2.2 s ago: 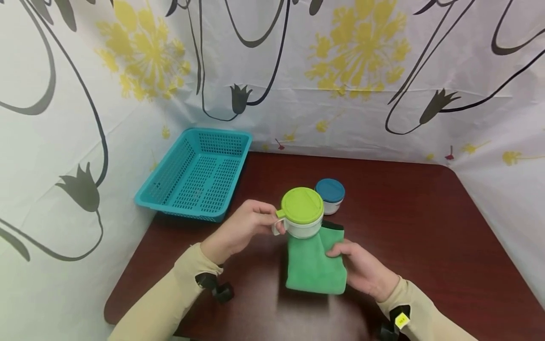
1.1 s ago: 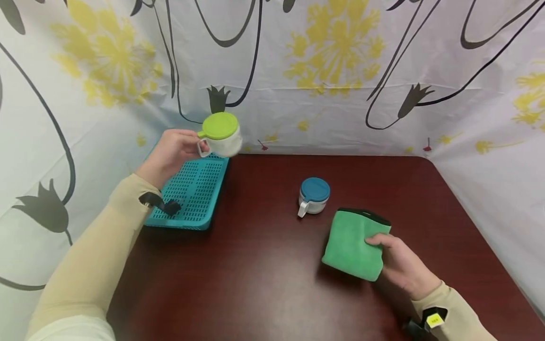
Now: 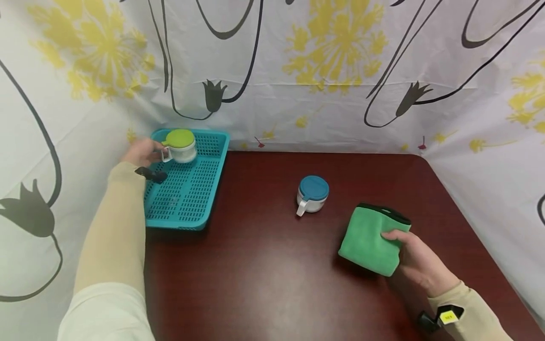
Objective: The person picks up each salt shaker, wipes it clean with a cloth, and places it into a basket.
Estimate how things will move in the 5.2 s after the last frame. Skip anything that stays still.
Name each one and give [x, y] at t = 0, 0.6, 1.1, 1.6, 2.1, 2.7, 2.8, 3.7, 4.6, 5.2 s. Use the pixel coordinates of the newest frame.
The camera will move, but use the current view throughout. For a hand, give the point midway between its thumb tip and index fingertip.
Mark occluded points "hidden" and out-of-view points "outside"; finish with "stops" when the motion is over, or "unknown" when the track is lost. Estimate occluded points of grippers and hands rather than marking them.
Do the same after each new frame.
white salt shaker with green lid: [181, 146] [187, 157] stops
white salt shaker with blue lid: [313, 194] [313, 194] [313, 194] [313, 194] [313, 194] [313, 194] [313, 194] [316, 196] [318, 211] [302, 227]
green cloth with black trim: [374, 239] [375, 241] [375, 241] [384, 225] [377, 213] [365, 202] [366, 202] [368, 210] [355, 201] [321, 224]
left hand: [172, 149] [173, 159] [165, 149] [187, 123] [253, 159] [298, 200] [303, 201] [314, 207] [312, 223] [300, 238]
right hand: [385, 231] [387, 233] [387, 232] [395, 217] [387, 208] [376, 203] [377, 204] [380, 211] [362, 203] [326, 229]

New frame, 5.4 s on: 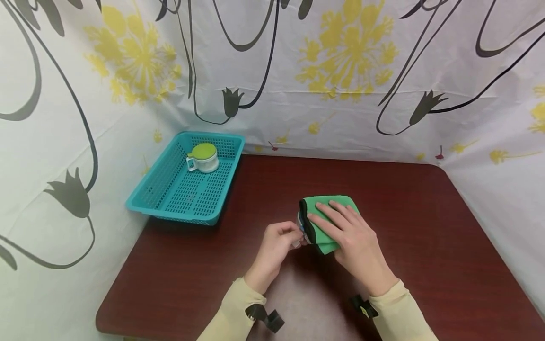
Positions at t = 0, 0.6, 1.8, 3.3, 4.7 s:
white salt shaker with blue lid: [303, 230] [313, 223] hidden hidden [312, 227]
green cloth with black trim: [328, 222] [348, 213] [324, 224] [320, 224] [339, 219]
right hand: [335, 225] [357, 215] [329, 228] [321, 229] [348, 221]

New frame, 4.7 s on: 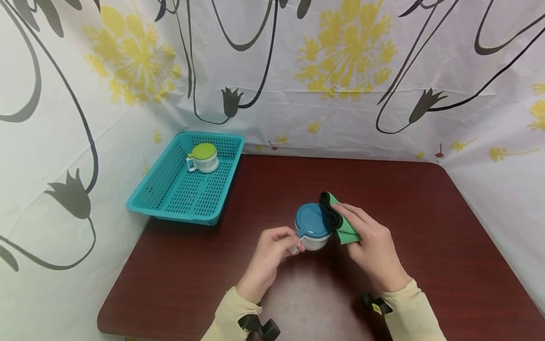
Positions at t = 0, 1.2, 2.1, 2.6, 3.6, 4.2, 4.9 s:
white salt shaker with blue lid: [313, 226] [301, 211] [304, 218] [302, 219] [295, 213] [300, 208] [301, 178]
green cloth with black trim: [340, 218] [318, 251] [329, 227] [329, 230] [326, 244] [342, 212] [330, 204]
left hand: [305, 241] [293, 231] [299, 237] [298, 236] [290, 230] [294, 224] [295, 193]
right hand: [349, 220] [315, 255] [336, 231] [333, 235] [334, 245] [347, 210] [338, 202]

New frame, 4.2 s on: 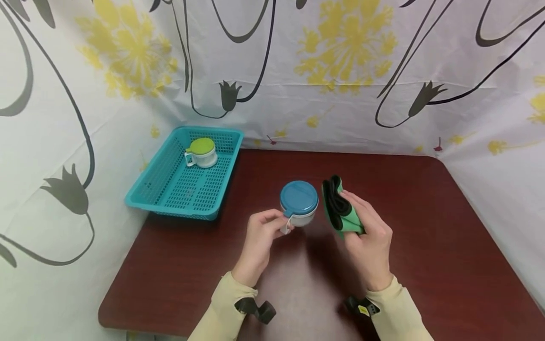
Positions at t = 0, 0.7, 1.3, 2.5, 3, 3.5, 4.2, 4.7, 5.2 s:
white salt shaker with blue lid: [299, 203] [301, 173] [299, 168] [299, 165] [304, 174] [304, 181] [308, 178] [307, 179] [303, 179]
green cloth with black trim: [341, 207] [329, 199] [344, 176] [327, 180] [337, 174] [332, 189] [339, 179] [335, 174] [328, 192]
left hand: [293, 219] [294, 188] [292, 179] [292, 177] [294, 184] [293, 188] [296, 186] [295, 186] [289, 185]
right hand: [346, 205] [338, 197] [353, 170] [335, 175] [341, 165] [334, 180] [343, 172] [335, 166] [332, 182]

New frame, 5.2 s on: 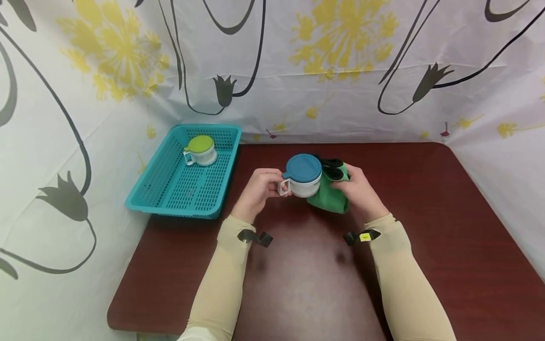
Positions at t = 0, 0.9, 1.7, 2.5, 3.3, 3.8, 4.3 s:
white salt shaker with blue lid: [303, 175] [312, 182] [313, 182] [325, 196] [318, 190] [321, 192] [334, 214]
green cloth with black trim: [330, 187] [345, 175] [338, 194] [344, 171] [342, 196] [347, 195] [337, 181]
left hand: [289, 181] [294, 186] [294, 184] [305, 194] [299, 189] [301, 191] [313, 205]
right hand: [333, 176] [346, 166] [338, 183] [348, 165] [336, 180] [341, 184] [341, 180]

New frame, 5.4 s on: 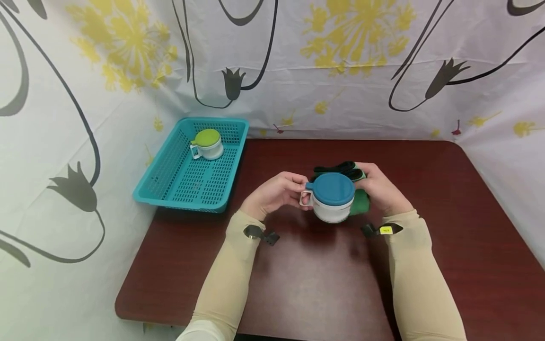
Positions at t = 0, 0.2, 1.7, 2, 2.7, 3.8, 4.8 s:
white salt shaker with blue lid: [333, 197] [334, 199] [325, 177] [321, 173] [316, 175] [323, 177] [322, 176]
green cloth with black trim: [356, 185] [352, 173] [339, 203] [327, 204] [332, 203] [316, 213] [337, 204]
left hand: [311, 191] [312, 192] [304, 182] [301, 177] [298, 181] [305, 183] [304, 183]
right hand: [349, 182] [355, 173] [350, 185] [339, 192] [348, 192] [330, 201] [352, 198]

